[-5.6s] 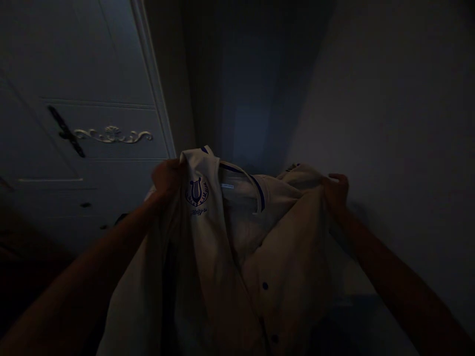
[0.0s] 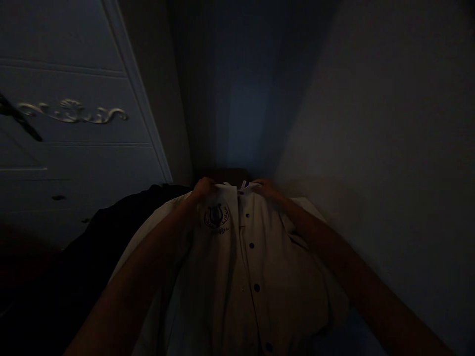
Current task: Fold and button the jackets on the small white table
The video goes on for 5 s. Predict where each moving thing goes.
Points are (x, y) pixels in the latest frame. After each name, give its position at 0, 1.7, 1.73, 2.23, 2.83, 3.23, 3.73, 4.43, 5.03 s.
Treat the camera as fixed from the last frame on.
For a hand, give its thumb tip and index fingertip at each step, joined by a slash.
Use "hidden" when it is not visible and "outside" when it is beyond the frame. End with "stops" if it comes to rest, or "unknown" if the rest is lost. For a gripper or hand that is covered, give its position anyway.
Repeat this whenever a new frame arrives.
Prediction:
cream varsity jacket with blue trim: (237, 267) (237, 286) (237, 287) (239, 314) (237, 296) (241, 331) (242, 355) outside (238, 350)
left hand: (215, 189)/(215, 187) outside outside outside outside outside outside outside outside
right hand: (253, 189)/(250, 185) (270, 328)/(261, 299) (271, 328)/(262, 302) outside/(289, 335) outside/(279, 324) outside outside outside outside

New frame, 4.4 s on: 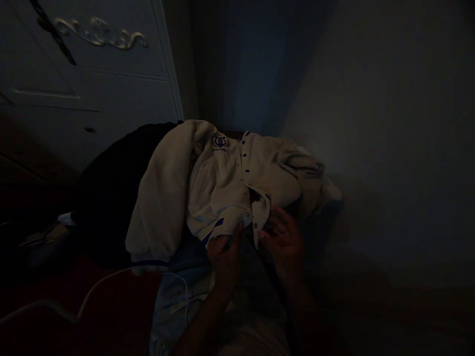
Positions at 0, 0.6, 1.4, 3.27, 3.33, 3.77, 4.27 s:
cream varsity jacket with blue trim: (234, 185) (233, 187) (234, 188) (241, 182) (243, 181) (241, 185) (241, 188)
left hand: (241, 228)/(236, 249) (239, 235)/(232, 252) (235, 248)/(230, 274) (174, 106)/(170, 104) (188, 110)/(189, 107) (229, 160)/(224, 149) (230, 161)/(226, 148)
right hand: (259, 231)/(270, 209) (250, 244)/(253, 216) (279, 222)/(276, 202) unknown

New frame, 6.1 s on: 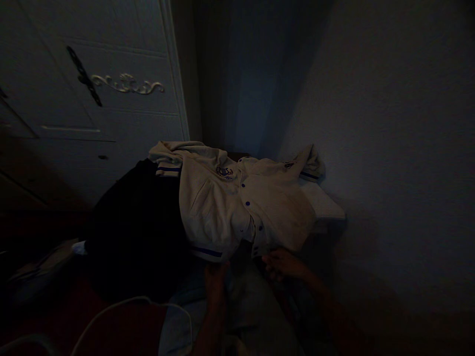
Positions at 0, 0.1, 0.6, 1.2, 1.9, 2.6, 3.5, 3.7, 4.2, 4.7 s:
cream varsity jacket with blue trim: (240, 200) (240, 201) (241, 208) stops
left hand: (224, 263)/(219, 258) (224, 258)/(220, 256) (242, 261)/(236, 251) (254, 270)/(251, 273) (256, 266)/(258, 282) (263, 267)/(267, 284) (255, 275)/(261, 286) (256, 276)/(262, 289) (246, 256)/(243, 253) (251, 255)/(239, 248)
right hand: (260, 260)/(266, 267) (261, 260)/(264, 262) (263, 261)/(263, 262) (268, 273)/(262, 292) (263, 269)/(267, 281) (265, 274)/(266, 288) (260, 264)/(256, 268) (260, 263)/(258, 269) (264, 272)/(260, 308) (255, 248)/(257, 247)

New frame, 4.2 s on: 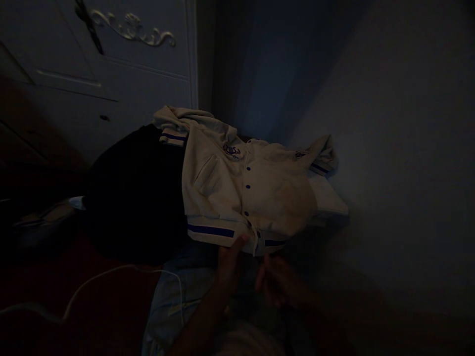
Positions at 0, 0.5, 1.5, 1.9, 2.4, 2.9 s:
right hand: (262, 251)/(253, 283) (255, 228)/(256, 228) (263, 234)/(256, 230) (261, 230)/(257, 230) (262, 230)/(254, 225) (260, 229)/(252, 224)

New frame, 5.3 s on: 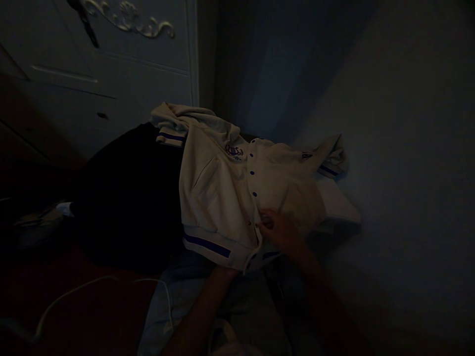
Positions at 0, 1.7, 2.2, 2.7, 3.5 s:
right hand: (259, 225)/(255, 214) (267, 218)/(255, 215) (270, 218)/(261, 216) (265, 218)/(258, 219) (265, 194)/(264, 195)

